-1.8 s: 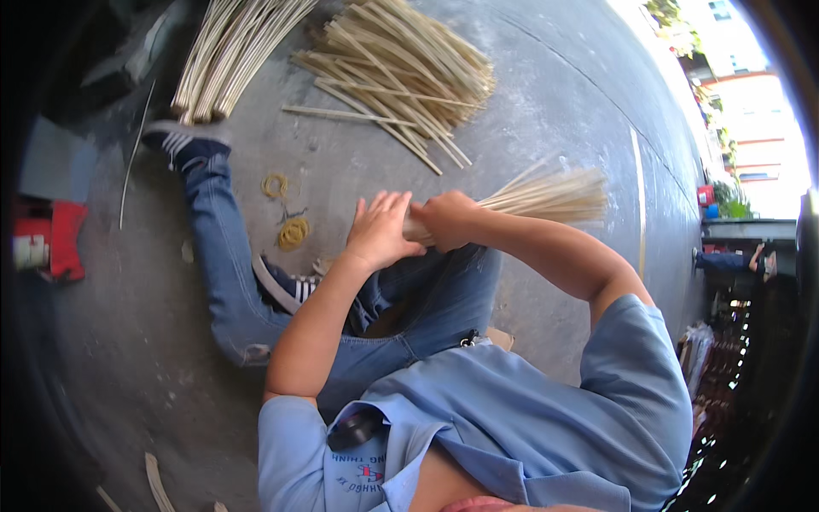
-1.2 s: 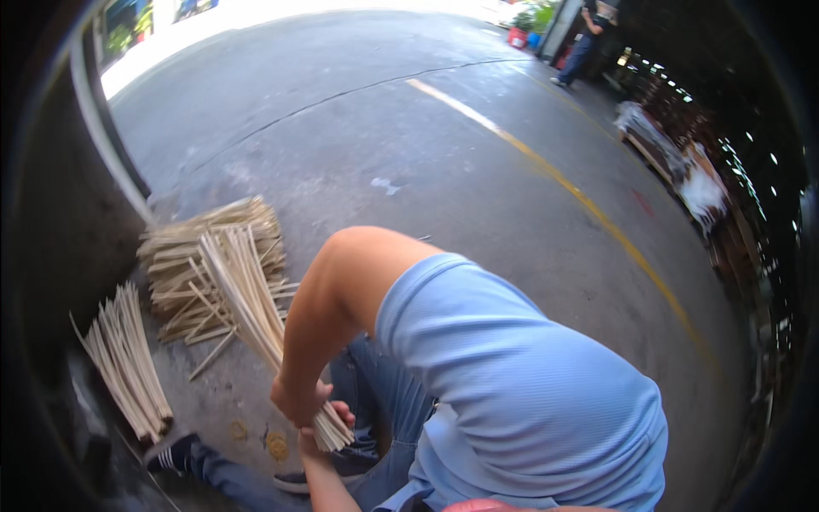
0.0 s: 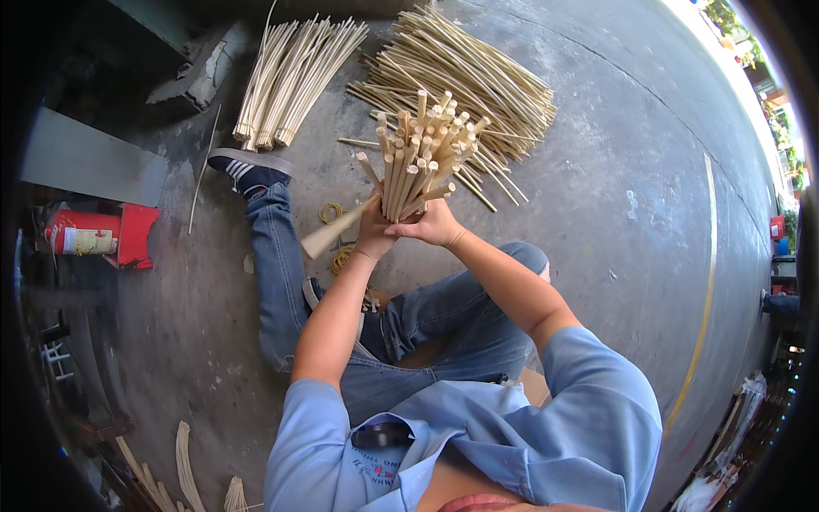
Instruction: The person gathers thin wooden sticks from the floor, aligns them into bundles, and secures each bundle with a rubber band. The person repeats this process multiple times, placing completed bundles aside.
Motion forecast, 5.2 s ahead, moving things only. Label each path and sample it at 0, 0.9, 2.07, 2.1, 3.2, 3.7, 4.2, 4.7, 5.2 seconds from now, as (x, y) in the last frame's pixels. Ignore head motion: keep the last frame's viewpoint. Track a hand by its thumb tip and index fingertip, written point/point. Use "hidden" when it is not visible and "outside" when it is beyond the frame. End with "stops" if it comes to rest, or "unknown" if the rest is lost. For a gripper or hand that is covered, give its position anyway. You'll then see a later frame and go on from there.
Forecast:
bundle of thin wooden sticks: (416, 166) (405, 138) (492, 135) (495, 136) (462, 142) (419, 142) (457, 104) (478, 149) (490, 146)
left hand: (414, 209)/(407, 189) (414, 214)/(400, 188) (430, 223)/(413, 194) (431, 224)/(415, 194) (440, 287)/(442, 260) (436, 273)/(437, 251) (431, 243)/(427, 203) (414, 198)/(405, 180) (425, 208)/(413, 194)
right hand: (387, 233)/(389, 179) (382, 226)/(380, 188) (395, 232)/(393, 191) (395, 234)/(394, 189) (444, 289)/(396, 214) (417, 256)/(414, 204) (398, 217)/(413, 183) (386, 210)/(389, 185) (400, 219)/(401, 178)

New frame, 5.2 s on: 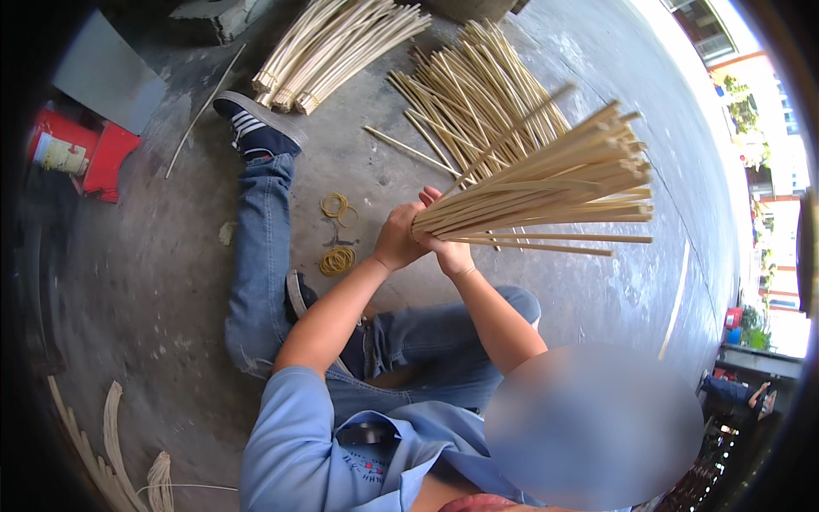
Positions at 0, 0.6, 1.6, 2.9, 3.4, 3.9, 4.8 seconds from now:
bundle of thin wooden sticks: (527, 189) (554, 350) (496, 393) (572, 185) (562, 239) (522, 374) (513, 399)
left hand: (438, 227)/(431, 210) (452, 328)/(455, 308) (449, 333)/(450, 327) (473, 229)/(450, 211) (454, 238)/(440, 218) (471, 314)/(473, 309) (456, 330)/(462, 320)
right hand: (416, 235)/(426, 190) (483, 339)/(464, 311) (451, 362)/(435, 341) (480, 245)/(476, 236) (453, 261)/(457, 249) (453, 344)/(455, 326) (441, 361)/(439, 352)

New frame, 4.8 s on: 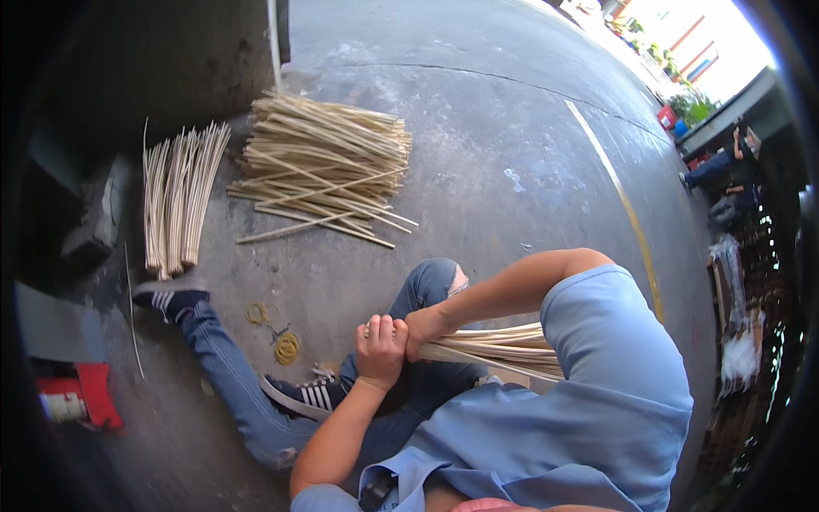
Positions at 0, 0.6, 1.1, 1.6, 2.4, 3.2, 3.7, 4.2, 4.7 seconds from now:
bundle of thin wooden sticks: (493, 348) (455, 305) (458, 319) (448, 319) (459, 319) (461, 278) (453, 270) (473, 271) (485, 257)
yellow rubber band: hidden hidden (273, 308) (264, 314) (319, 322) (388, 329) (416, 296) (431, 313) (408, 278)
left hand: (400, 332)/(397, 322) (307, 315)/(293, 306) (268, 320)/(267, 323) (266, 309)/(261, 315) (321, 321)/(320, 303) (416, 349)/(373, 273) (412, 319)/(399, 322) (454, 384)/(438, 391) (340, 345)/(315, 299)
right hand: (409, 363)/(405, 358) (420, 321)/(407, 302) (440, 332)/(437, 311) (441, 330)/(437, 311) (439, 344)/(431, 320) (420, 323)/(408, 303) (434, 285)/(433, 256) (438, 264)/(438, 243) (453, 257)/(453, 228)

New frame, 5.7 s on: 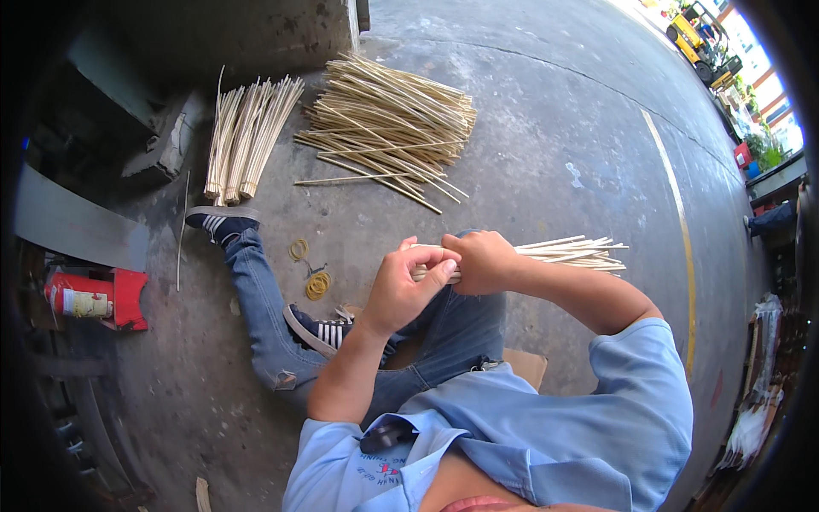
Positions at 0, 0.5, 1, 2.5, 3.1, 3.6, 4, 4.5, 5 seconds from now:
bundle of thin wooden sticks: (512, 259) (487, 260) (490, 235) (495, 205) (480, 206) (336, 130) (262, 135) stops
yellow rubber band: (429, 262) (423, 261) (425, 248) (403, 206) (401, 263) (288, 206) hidden hidden hidden
left hand: (451, 269)/(455, 255) (392, 252)/(402, 260) (426, 314)/(435, 306) (386, 218)/(376, 183) (384, 233)/(397, 232) (282, 277)/(294, 274) (291, 285)/(302, 284) (314, 290)/(319, 289) (362, 270)/(365, 267)
right hand: (462, 282)/(458, 258) (459, 285)/(447, 257) (454, 249)/(455, 225) (437, 224)/(435, 192) (432, 253)/(415, 236) (295, 187)/(280, 182) (256, 178)/(222, 169) (390, 190)/(386, 140) (382, 189)/(381, 138)

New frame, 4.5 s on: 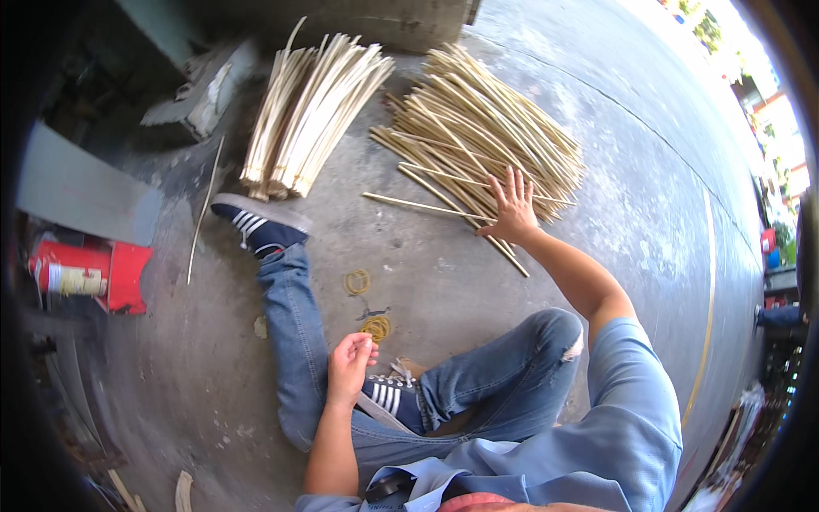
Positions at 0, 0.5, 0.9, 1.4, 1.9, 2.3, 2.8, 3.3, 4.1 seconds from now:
bundle of thin wooden sticks: hidden hidden hidden hidden (448, 169) (459, 208) (440, 218) (418, 240) (412, 240)
left hand: (368, 340)/(372, 336) (429, 326)/(430, 320) (449, 263)/(449, 259) (415, 274)/(419, 272) (449, 229)/(449, 228) (468, 195)/(467, 198) (456, 211)/(450, 208) (430, 227)/(430, 235) (433, 243)/(427, 238)
right hand: (474, 232)/(485, 172) (465, 227)/(480, 167) (464, 223)/(484, 162) (473, 215)/(487, 154) (476, 212)/(492, 162) (471, 235)/(478, 203) (457, 203)/(458, 208) (445, 193)/(454, 183) (467, 189)/(477, 177)

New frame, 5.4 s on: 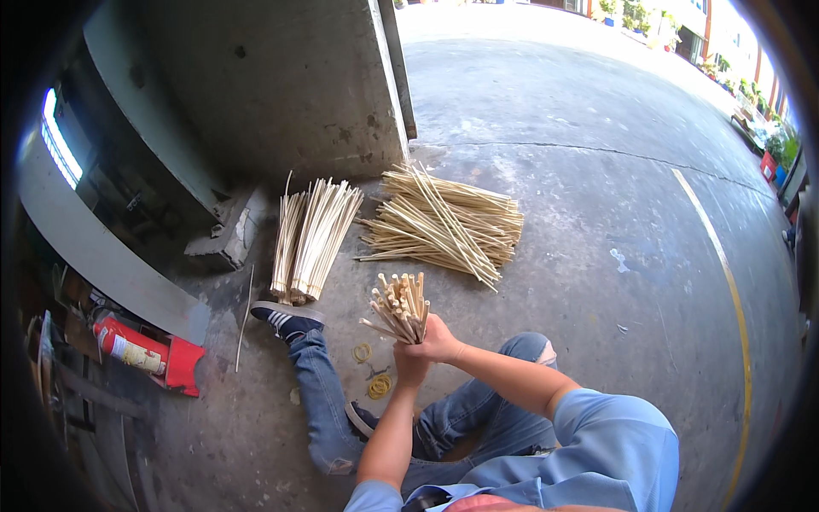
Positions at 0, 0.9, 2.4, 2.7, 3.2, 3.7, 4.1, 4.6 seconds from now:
bundle of thin wooden sticks: (403, 314) (425, 326) (395, 365) (403, 364) stops
left hand: (431, 337)/(423, 325) (436, 373)/(445, 366) (421, 386)/(420, 384) (424, 386)/(422, 380) stops
right hand: (396, 349)/(391, 311) (416, 341)/(406, 339) (427, 355)/(427, 363) (418, 370)/(418, 370) (422, 371)/(418, 368) (416, 368)/(415, 369) (435, 346)/(417, 367) (424, 359)/(425, 364)

